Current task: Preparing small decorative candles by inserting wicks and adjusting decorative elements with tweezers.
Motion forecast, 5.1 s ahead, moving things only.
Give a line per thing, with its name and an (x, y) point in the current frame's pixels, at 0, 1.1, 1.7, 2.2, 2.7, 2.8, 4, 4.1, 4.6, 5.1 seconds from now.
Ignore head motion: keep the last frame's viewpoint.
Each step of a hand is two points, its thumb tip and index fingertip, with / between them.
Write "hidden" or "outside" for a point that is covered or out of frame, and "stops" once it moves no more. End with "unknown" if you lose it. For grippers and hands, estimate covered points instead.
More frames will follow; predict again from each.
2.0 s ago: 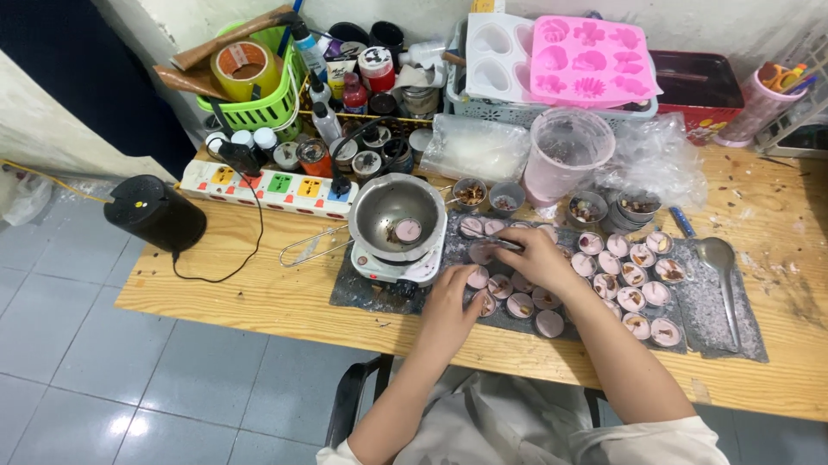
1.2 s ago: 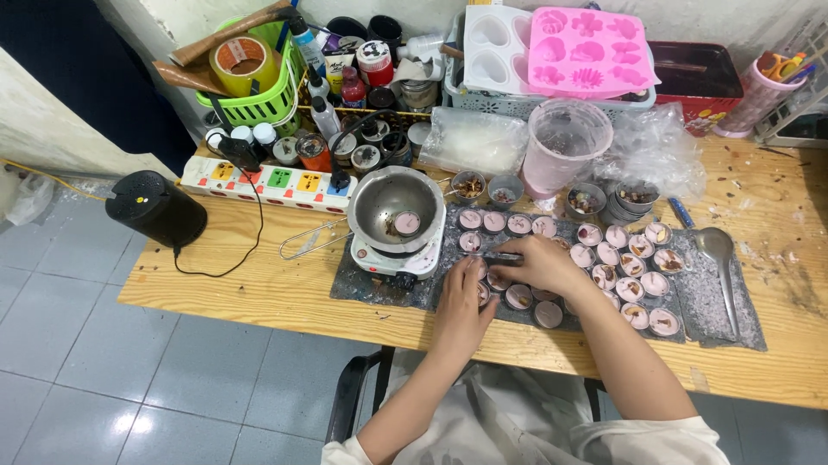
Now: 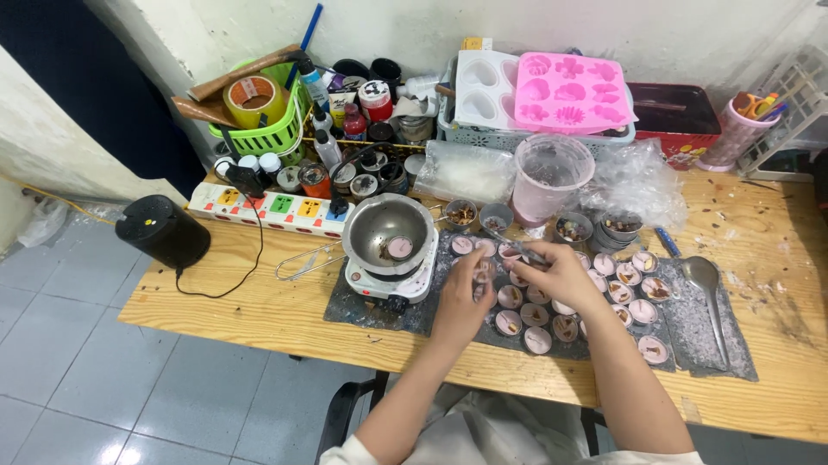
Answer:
metal tweezers: (517, 248) (556, 226) (558, 229) (567, 223) (568, 227) (566, 226) (553, 231) (552, 230) (552, 232) (558, 229)
pink tealight candle: (483, 270) (525, 225) (533, 231) (535, 229) (536, 232) (535, 231) (536, 234) (535, 234) (522, 239) (527, 235)
left hand: (490, 286)/(484, 248) (522, 227)/(522, 220) (519, 234)/(524, 225) (480, 210)/(479, 209) (506, 226)/(505, 214) (530, 241)/(524, 217) (528, 241)/(526, 232) (527, 242)/(522, 234) (507, 229)/(500, 227) (498, 223)/(495, 214)
right hand: (514, 265)/(509, 256) (538, 238)/(535, 238) (542, 234)/(545, 245) (548, 232)/(547, 236) (548, 232)/(546, 237) (548, 232)/(545, 239) (538, 237)/(537, 248) (537, 237)/(535, 246) (534, 238)/(535, 248) (541, 234)/(539, 244)

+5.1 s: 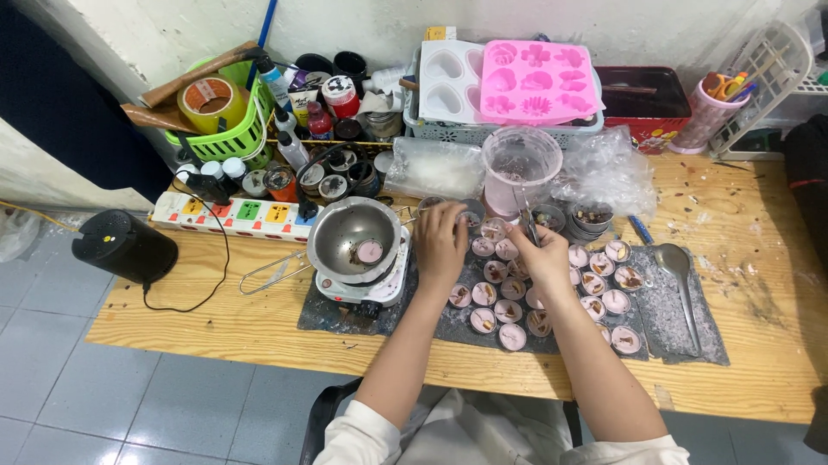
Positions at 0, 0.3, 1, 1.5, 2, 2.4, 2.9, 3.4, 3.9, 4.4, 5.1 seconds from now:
metal tweezers: (527, 221) (528, 220) (525, 223) (527, 223) (529, 227) (526, 224) (526, 217) (500, 245) (488, 265) (480, 270) (481, 274)
pink tealight candle: (494, 230) (496, 229) (495, 236) (496, 235) (497, 233) (502, 232) (504, 230) (480, 253) (435, 269) stops
pink tealight candle: (459, 296) (459, 296) (459, 296) (459, 296) (459, 296) (459, 296) (459, 296) (459, 296) (433, 294) (434, 292) hidden
pink tealight candle with petals: (484, 293) (484, 293) (484, 293) (484, 293) (484, 293) (484, 293) (484, 293) (484, 293) (484, 293) (484, 293) (465, 283)
left hand: (464, 219)/(461, 209) (489, 241)/(481, 233) (490, 247)/(483, 242) (502, 251)/(491, 239) (500, 249)/(496, 240) (499, 248)/(495, 240) (449, 217)/(445, 209) (461, 257)/(457, 221) (451, 318)/(440, 308) (452, 317)/(444, 303) (462, 301)/(447, 287)
right hand: (509, 227)/(508, 237) (510, 227)/(510, 235) (506, 232)/(506, 235) (512, 231)/(511, 237) (512, 229)/(512, 231) (514, 227)/(511, 243) (516, 224)/(513, 239) (493, 247)/(492, 248) (477, 272)/(491, 265) (472, 281)/(481, 268) (469, 301)/(473, 267)

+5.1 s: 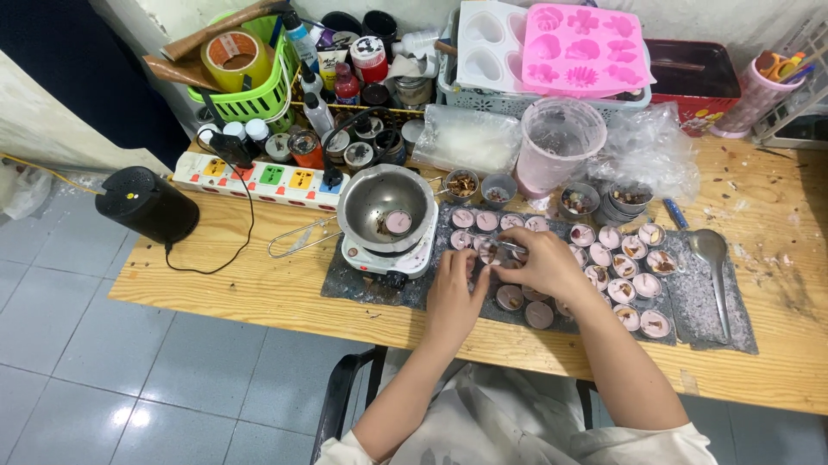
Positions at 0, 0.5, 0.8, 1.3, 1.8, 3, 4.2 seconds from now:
metal tweezers: (508, 245) (510, 234) (512, 231) (521, 225) (538, 208) (531, 216) (533, 219)
pink tealight candle with petals: (492, 254) (524, 248) (526, 246) (527, 240) (531, 220) (543, 232) (545, 235)
left hand: (488, 272)/(473, 257) (499, 239)/(490, 237) (499, 233)/(495, 224) (514, 234)/(507, 224) (492, 185)/(487, 181) (526, 233)/(525, 228) (532, 238)/(525, 232)
right hand: (495, 272)/(500, 239) (507, 255)/(509, 222) (510, 254)/(516, 221) (516, 249)/(525, 217) (528, 236)/(546, 207) (529, 243)/(538, 212) (531, 246)/(542, 214)

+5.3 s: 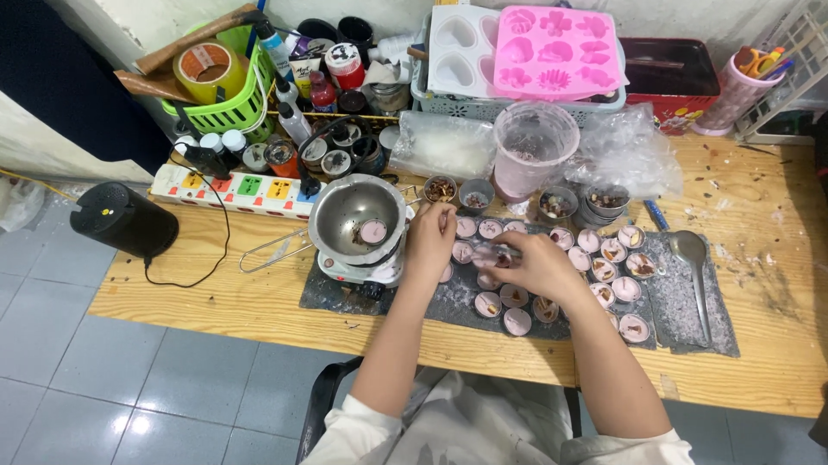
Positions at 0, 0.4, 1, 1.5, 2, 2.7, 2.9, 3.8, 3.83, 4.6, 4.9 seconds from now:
metal tweezers: (493, 248) (477, 269) (496, 271) (497, 270) (484, 282) (484, 252) (487, 241) (512, 219) (512, 219) (524, 223) (522, 226)
pink tealight candle with petals: (490, 257) (464, 280) (464, 280) (458, 277) (458, 277) hidden hidden hidden hidden hidden hidden
pink tealight candle with yellow petal: (488, 304) (488, 304) (488, 304) (485, 310) (444, 296) (459, 270) (465, 252) (482, 222) (482, 222) (492, 222) (490, 223)
pink tealight candle with brown petals: (489, 279) (489, 279) (489, 279) (487, 283) (479, 295) (469, 301) stops
left hand: (453, 214)/(450, 210) (451, 288)/(442, 273) (478, 306)/(462, 283) (485, 330)/(471, 301) (445, 316)/(431, 286) (457, 297)/(447, 257) (460, 276)/(455, 235) (485, 247)/(474, 234) (484, 246)/(474, 233) (486, 242)/(480, 232) (493, 249)/(484, 232)
right hand: (489, 270)/(497, 242) (470, 294)/(478, 267) (503, 301)/(495, 270) (494, 298)/(492, 268) (487, 314)/(489, 277) (480, 261)/(472, 266) (481, 253)/(490, 268) (497, 229)/(492, 237) (498, 229)/(492, 236) (507, 227)/(499, 234) (504, 231)/(498, 225)

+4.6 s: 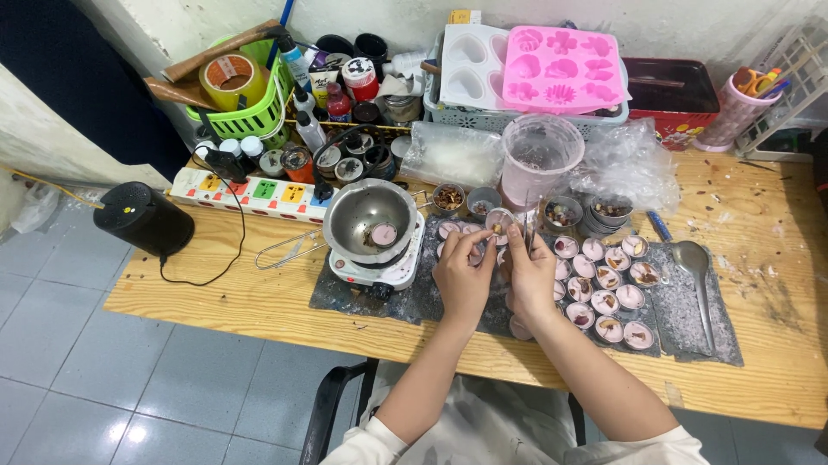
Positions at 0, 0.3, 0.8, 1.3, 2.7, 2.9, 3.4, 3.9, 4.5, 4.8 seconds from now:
metal tweezers: (530, 226) (529, 228) (520, 235) (528, 230) (522, 226) (526, 233) (503, 244) (499, 243) (468, 201) (467, 205)
pink tealight candle with yellow petal: (499, 225) (497, 225) (492, 228) (498, 228) (483, 232) (477, 229) (474, 237) (473, 238) stops
left hand: (494, 242)/(489, 232) (501, 249)/(493, 233) (498, 246)/(497, 242) (501, 246)/(477, 216) (466, 225)/(482, 212) (463, 222)/(478, 212) (457, 224)/(486, 216) (453, 226)/(479, 219) (451, 233)/(474, 226) (448, 232)/(472, 226)
right hand: (515, 229)/(506, 236) (512, 232)/(505, 228) (503, 241)/(500, 235) (518, 231)/(509, 242) (532, 230)/(529, 221) (523, 246)/(526, 228) (515, 256)/(515, 243) (509, 250)/(515, 245) (472, 204)/(481, 204) (471, 210)/(484, 208)

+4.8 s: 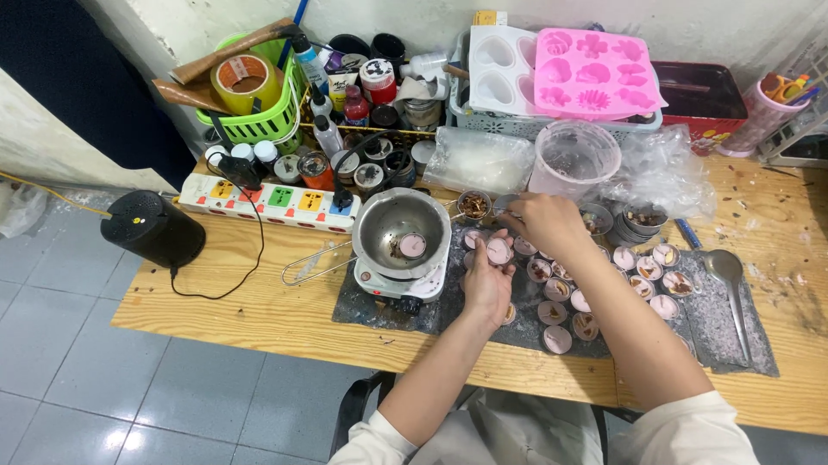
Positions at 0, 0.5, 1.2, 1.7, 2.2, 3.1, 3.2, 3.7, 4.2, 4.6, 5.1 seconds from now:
metal tweezers: (498, 213) (533, 219) (508, 295) (510, 296) (515, 293) (590, 276) (590, 274) (606, 273) (472, 215) (544, 194) hidden
pink tealight candle with yellow petal: (498, 251) (504, 249) (478, 330) (473, 325) (472, 321) (487, 324) (487, 324) hidden hidden hidden hidden
pink tealight candle with brown petals: (507, 313) (507, 313) (503, 312) (505, 310) (505, 307) (547, 238) (549, 239) (538, 245) (522, 240) (510, 236) (504, 239)
left hand: (476, 240)/(501, 234) (481, 238)/(504, 232) (492, 343)/(481, 312) (485, 336)/(471, 312) (490, 332)/(468, 305) (543, 236)/(556, 227) (541, 235)/(555, 229) (527, 237)/(545, 239) (521, 243)/(524, 228) (490, 223)/(522, 238) (480, 222)/(520, 241)
right hand: (503, 219)/(515, 216) (538, 225)/(544, 217) (503, 340)/(524, 293) (509, 332)/(523, 290) (511, 329)/(528, 295) (561, 261)/(598, 279) (562, 259)/(598, 279) (559, 260)/(599, 276) (446, 224)/(450, 213) (508, 202)/(537, 211) (566, 242)/(557, 234)

